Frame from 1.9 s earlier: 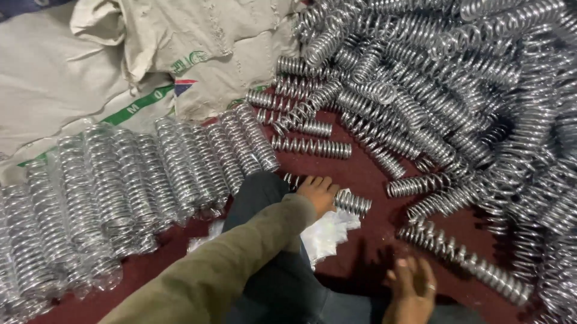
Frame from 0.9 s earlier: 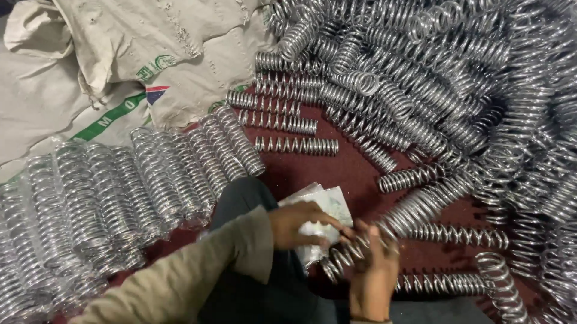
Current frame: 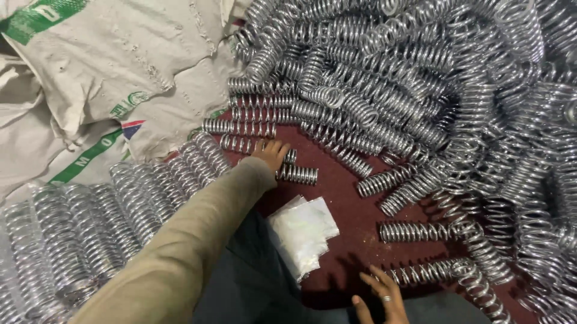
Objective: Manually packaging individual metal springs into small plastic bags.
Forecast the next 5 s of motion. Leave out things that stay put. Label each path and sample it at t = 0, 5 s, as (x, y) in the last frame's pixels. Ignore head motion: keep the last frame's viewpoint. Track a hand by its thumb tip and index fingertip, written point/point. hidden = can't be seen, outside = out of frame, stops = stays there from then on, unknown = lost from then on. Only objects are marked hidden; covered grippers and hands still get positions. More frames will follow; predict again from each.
left hand: (272, 185)/(289, 144) (265, 272)/(270, 243)

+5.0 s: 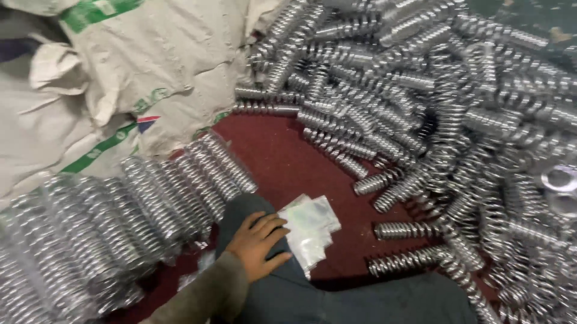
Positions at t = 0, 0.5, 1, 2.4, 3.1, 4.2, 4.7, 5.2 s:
chrome coil spring: hidden hidden hidden (356, 248) (364, 242) (364, 242) (364, 242) (354, 236)
clear plastic bag: hidden hidden hidden (300, 214) outside (370, 256) (377, 256) (349, 237)
left hand: (289, 258)/(289, 233) (232, 195)/(231, 182) (230, 201)/(238, 180) (281, 198)/(284, 196) (345, 303)/(354, 298) (355, 221)/(356, 228) (358, 221)/(358, 226) (330, 240)/(327, 234)

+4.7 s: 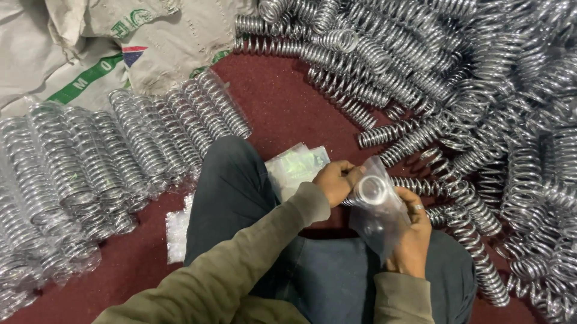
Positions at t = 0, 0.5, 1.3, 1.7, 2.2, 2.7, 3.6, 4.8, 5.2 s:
chrome coil spring: (366, 192) (358, 190) (366, 171) (339, 234) (337, 242) (312, 234) (135, 141) (118, 139) (120, 136)
clear plastic bag: (377, 209) (354, 191) (366, 166) (333, 235) (333, 242) (305, 235) (134, 141) (117, 139) (120, 136)
left hand: (361, 170)/(362, 177) (332, 192)/(331, 186) (349, 211)/(340, 188) (346, 251)/(349, 212) (369, 256)/(366, 253) (299, 220)/(294, 211) (159, 116)/(148, 99) (164, 137)/(142, 114) (166, 137)/(145, 114)
right hand: (382, 206)/(392, 192) (364, 201)/(372, 193) (327, 229)/(362, 198) (353, 223)/(351, 215) (356, 255)/(372, 218) (330, 253)/(319, 228) (374, 240)/(389, 221) (364, 233)/(381, 221) (364, 234)/(380, 221)

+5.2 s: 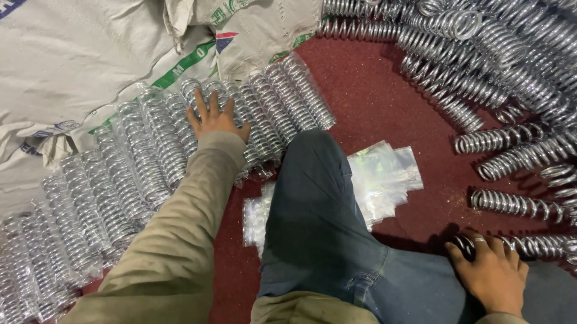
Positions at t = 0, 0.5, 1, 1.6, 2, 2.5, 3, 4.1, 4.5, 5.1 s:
chrome coil spring: (210, 121) (212, 121) (213, 118) (227, 122) stops
clear plastic bag: (210, 121) (212, 121) (213, 118) (227, 122) stops
chrome coil spring: (521, 246) (521, 246) (521, 246) (521, 246) (521, 246) (520, 247) (502, 225) (483, 223) stops
clear plastic bag: hidden hidden hidden hidden hidden hidden (378, 172) (453, 307) (431, 316) (488, 258)
left hand: (249, 124)/(230, 100) (254, 123)/(239, 104) (254, 150)/(259, 106) (259, 124)/(248, 100) (265, 137)/(236, 111) (268, 137)/(239, 114) (379, 162)/(364, 141) (434, 252)/(446, 259) (453, 267)/(457, 287) (477, 197)/(474, 208)
right hand: (448, 246)/(467, 233) (449, 244)/(467, 232) (449, 243)/(464, 232) (451, 242)/(466, 233) (452, 242)/(467, 233) (448, 244)/(465, 232) (512, 215)/(523, 208) (532, 258)/(519, 254) (491, 280)/(485, 289) (517, 218)/(503, 220)

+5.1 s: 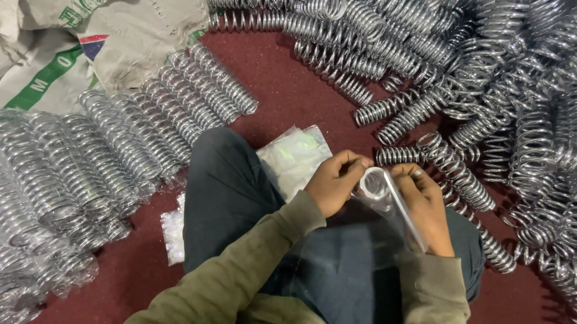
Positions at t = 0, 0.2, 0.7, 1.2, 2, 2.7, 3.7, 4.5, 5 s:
chrome coil spring: (370, 184) (370, 184) (363, 186) (364, 191) (367, 180) (341, 237) (346, 248) (149, 112) (158, 125)
clear plastic bag: (383, 216) (381, 200) (361, 183) (364, 189) (373, 175) (344, 235) (347, 247) (150, 112) (158, 125)
left hand: (364, 163)/(367, 174) (361, 163)/(361, 175) (333, 176)/(329, 178) (352, 200)/(354, 175) (349, 196)/(351, 174) (371, 236)/(375, 200) (364, 280)/(358, 229) (186, 136)/(155, 97) (186, 130)/(178, 100)
right hand: (398, 175)/(389, 179) (386, 173)/(378, 181) (360, 189)/(363, 187) (358, 203)/(387, 173) (356, 215)/(358, 196) (358, 221)/(358, 215) (370, 250)/(365, 225) (300, 284)/(302, 247) (322, 268)/(322, 239)

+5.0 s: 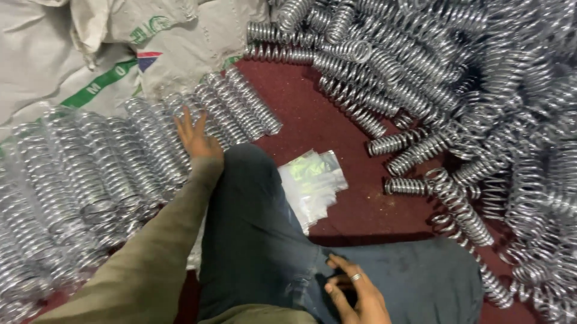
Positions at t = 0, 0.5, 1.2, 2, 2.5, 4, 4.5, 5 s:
chrome coil spring: (460, 207) (453, 207) (370, 228) stops
clear plastic bag: hidden (311, 179) (312, 168) (358, 239) (385, 298) (355, 301) (378, 303) (327, 299)
left hand: (211, 140)/(209, 113) (298, 174)/(294, 162) (296, 151)/(290, 148) (332, 221)/(340, 209) (333, 320)/(286, 315) (358, 258)/(359, 271) (358, 259)/(371, 262) (347, 238)/(341, 265)
right hand: (330, 282)/(332, 254) (414, 201)/(444, 184) (355, 226)/(381, 221) (392, 245)/(431, 208) (435, 263)/(424, 263) (392, 272)/(373, 277) (401, 271)/(390, 280) (375, 271)/(367, 287)

